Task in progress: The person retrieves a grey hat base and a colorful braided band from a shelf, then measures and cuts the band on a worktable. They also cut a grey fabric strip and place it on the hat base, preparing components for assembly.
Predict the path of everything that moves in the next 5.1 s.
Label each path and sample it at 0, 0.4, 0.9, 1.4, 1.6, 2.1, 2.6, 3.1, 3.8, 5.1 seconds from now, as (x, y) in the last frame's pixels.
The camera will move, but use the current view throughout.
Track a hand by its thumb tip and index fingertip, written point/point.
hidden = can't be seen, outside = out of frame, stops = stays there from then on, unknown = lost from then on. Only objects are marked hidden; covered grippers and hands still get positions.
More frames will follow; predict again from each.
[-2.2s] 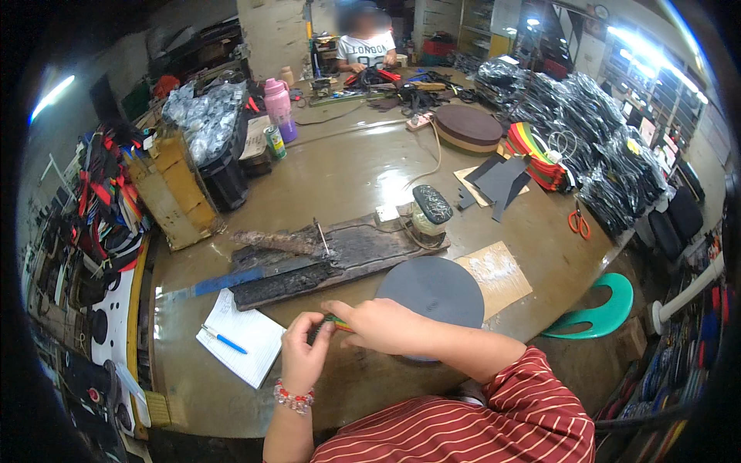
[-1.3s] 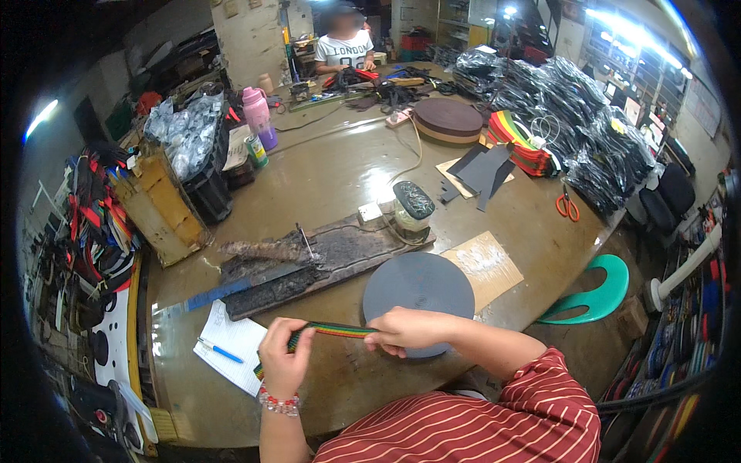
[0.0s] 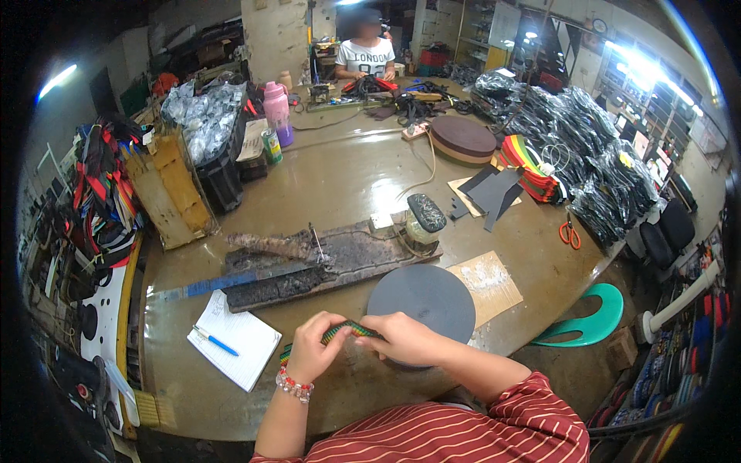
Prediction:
red, yellow and green striped band: (345, 329) (394, 352) (509, 194) (465, 187) (470, 189) stops
grey webbing roll: (423, 310) (423, 310) (423, 310) (423, 310) (423, 310) (414, 319) (368, 351) (346, 356) (356, 346) (383, 356)
left hand: (344, 329)/(339, 323) (350, 331)/(350, 324) (349, 333)/(348, 322) (345, 331)/(345, 323) (346, 331)/(346, 324) (366, 336)/(356, 312) (344, 369)/(297, 312) (324, 376)/(311, 347) (341, 375)/(340, 352) (313, 363)/(314, 354)
right hand: (361, 342)/(364, 336) (412, 364)/(383, 344) (521, 190)/(500, 164) (477, 198)/(471, 177) (478, 210)/(475, 190) (455, 294)/(460, 285) (413, 351)/(408, 324) (397, 332)/(391, 318) (394, 333)/(396, 323) (367, 323)/(379, 320)

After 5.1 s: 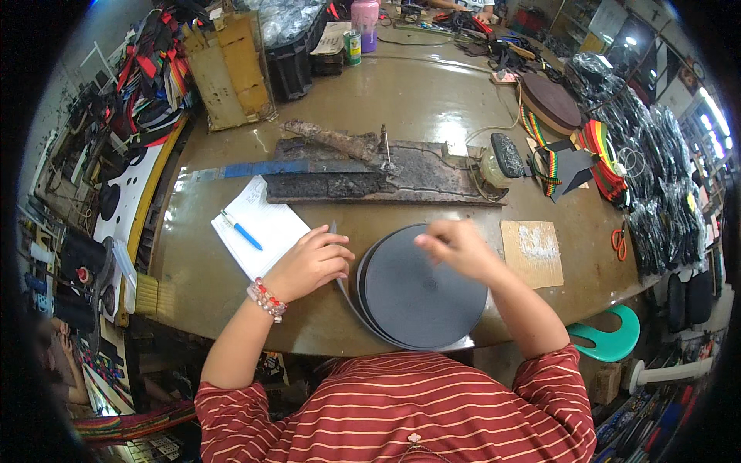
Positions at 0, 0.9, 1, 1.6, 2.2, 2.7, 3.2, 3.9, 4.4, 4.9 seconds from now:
grey webbing roll: (423, 289) (424, 288) (422, 288) (416, 282) (406, 281) (406, 285) (422, 287) stops
blue pen: (242, 230) (242, 230) (242, 230) (248, 192) (253, 198) (256, 227) (253, 224) (249, 219) stops
left hand: (342, 276)/(346, 267) (308, 287)/(319, 283) (314, 296)/(320, 291) (321, 341)/(317, 319) (319, 342)/(317, 328) (303, 316)/(305, 311) (317, 129)/(317, 126) (353, 144)/(331, 150) (363, 145)/(328, 148) (358, 153)/(361, 145)
right hand: (416, 249)/(427, 250) (360, 282)/(364, 275) (335, 259)/(338, 253) (231, 208)/(242, 206) (243, 206)/(253, 208) (258, 228)/(284, 223) (411, 151)/(423, 154) (417, 174)/(431, 181) (415, 178)/(427, 192) (441, 188)/(436, 190)

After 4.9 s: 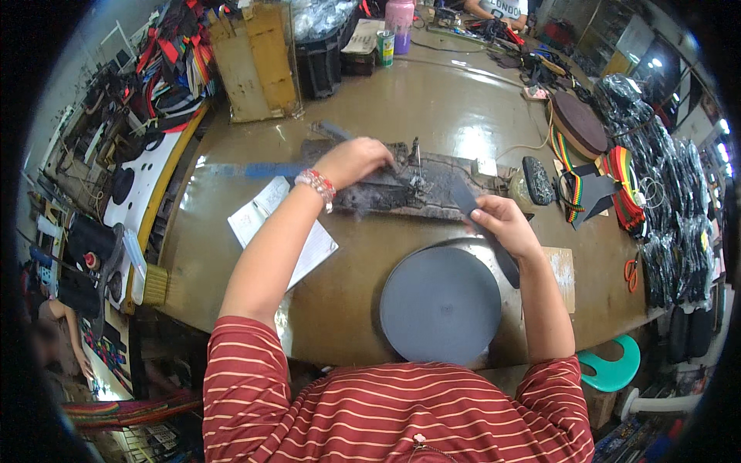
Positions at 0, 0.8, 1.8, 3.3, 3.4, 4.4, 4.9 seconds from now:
grey webbing strip: (342, 138) (300, 273) (330, 140) (248, 168) stops
left hand: (387, 163)/(391, 155) (366, 228)/(364, 225) (338, 136)/(329, 141) (251, 153)/(238, 150) (269, 153)/(256, 145) (381, 159)/(364, 144) (397, 157)/(364, 145)
right hand: (469, 209)/(464, 210) (398, 237)/(387, 227) (459, 227)/(457, 216) (475, 185)/(473, 196) (459, 176)/(459, 186) (461, 190)/(472, 194) (450, 201)/(457, 213)

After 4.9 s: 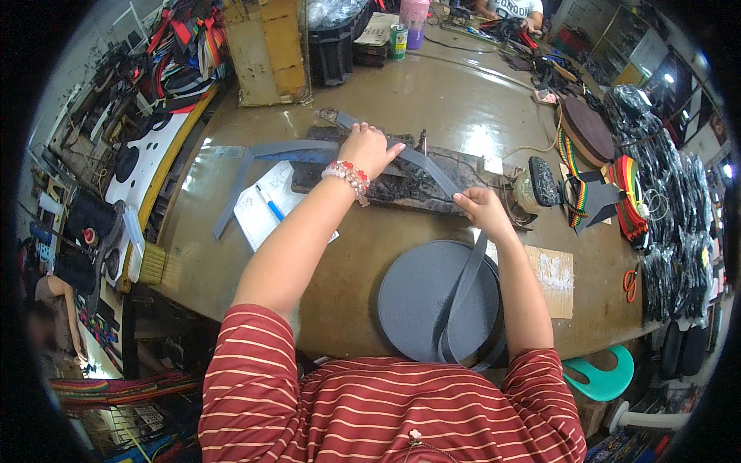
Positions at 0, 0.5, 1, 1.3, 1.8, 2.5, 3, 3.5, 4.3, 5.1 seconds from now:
grey webbing strip: hidden (351, 127) (292, 267) (297, 269) (300, 269) (338, 113) (343, 122) (344, 123) (257, 151) (257, 151)
left hand: (404, 148)/(371, 135) (401, 148)/(391, 133) (370, 217)/(361, 218) (367, 218)/(362, 219) (371, 218)/(365, 218) (343, 109)/(330, 114) (344, 118)/(326, 120) (341, 117)/(322, 120) (398, 245)/(397, 232) (373, 253)/(361, 256)
right hand: (454, 196)/(460, 209) (474, 195)/(469, 197) (416, 229)/(411, 221) (406, 230)/(388, 216) (394, 234)/(386, 232) (481, 203)/(483, 205) (461, 203)/(472, 220) (457, 206)/(468, 221) (424, 240)/(424, 273) (382, 323)/(395, 279)

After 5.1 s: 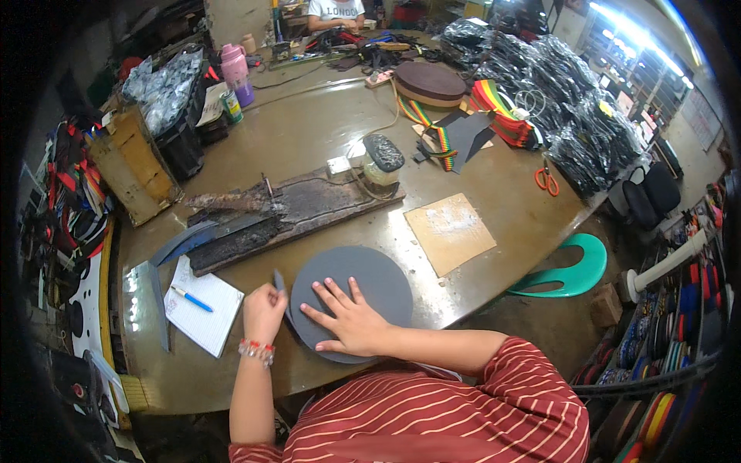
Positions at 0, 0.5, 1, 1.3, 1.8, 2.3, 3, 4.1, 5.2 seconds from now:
grey webbing roll: (351, 303) (350, 302) (334, 289) (304, 264) (308, 261) (303, 264) (503, 169) (543, 175) (543, 175)
orange-handled scissors: (546, 178) (546, 178) (546, 178) (546, 178) (546, 178) (546, 178) (546, 178) (556, 198) (566, 205)
left hand: (282, 295)/(275, 302) (302, 276)/(297, 283) (280, 266)/(276, 262) (294, 265)/(288, 242) (303, 268)/(292, 258) (297, 276)/(282, 268) (302, 456)/(318, 447) (232, 359)/(238, 334) (225, 342)/(237, 321)
right hand: (318, 347)/(306, 306) (338, 367)/(326, 314) (397, 273)/(403, 246) (406, 145)/(406, 147) (402, 133)/(407, 133) (332, 261)/(318, 238) (534, 194)/(521, 193) (555, 198)/(567, 212) (564, 208)/(572, 208)

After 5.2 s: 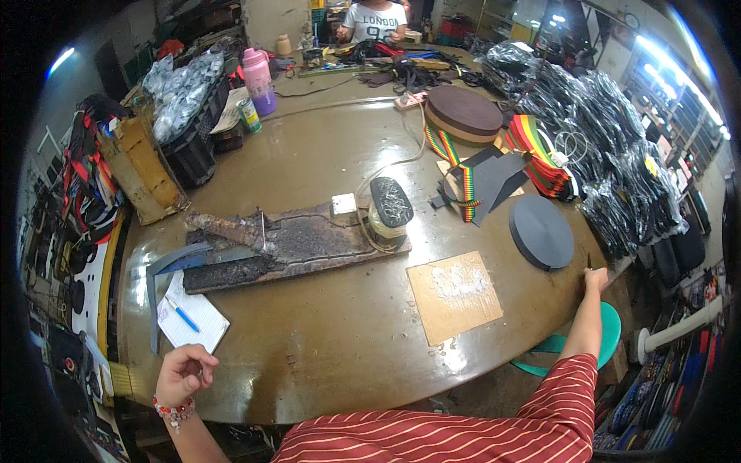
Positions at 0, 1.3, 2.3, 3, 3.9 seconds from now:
orange-handled scissors: (591, 266) (585, 244) stops
grey webbing strip: (152, 273) (143, 281) (252, 343) stops
grey webbing strip: (154, 269) (148, 278) (254, 342) stops
left hand: (193, 384)/(211, 360) (140, 287)/(137, 284) (252, 337)/(252, 337) (108, 343)/(96, 338) (86, 361)/(80, 356)
right hand: (588, 267)/(597, 269) (269, 292)/(235, 263) (348, 349)/(338, 334) (372, 305)/(375, 302) (374, 307)/(376, 303)

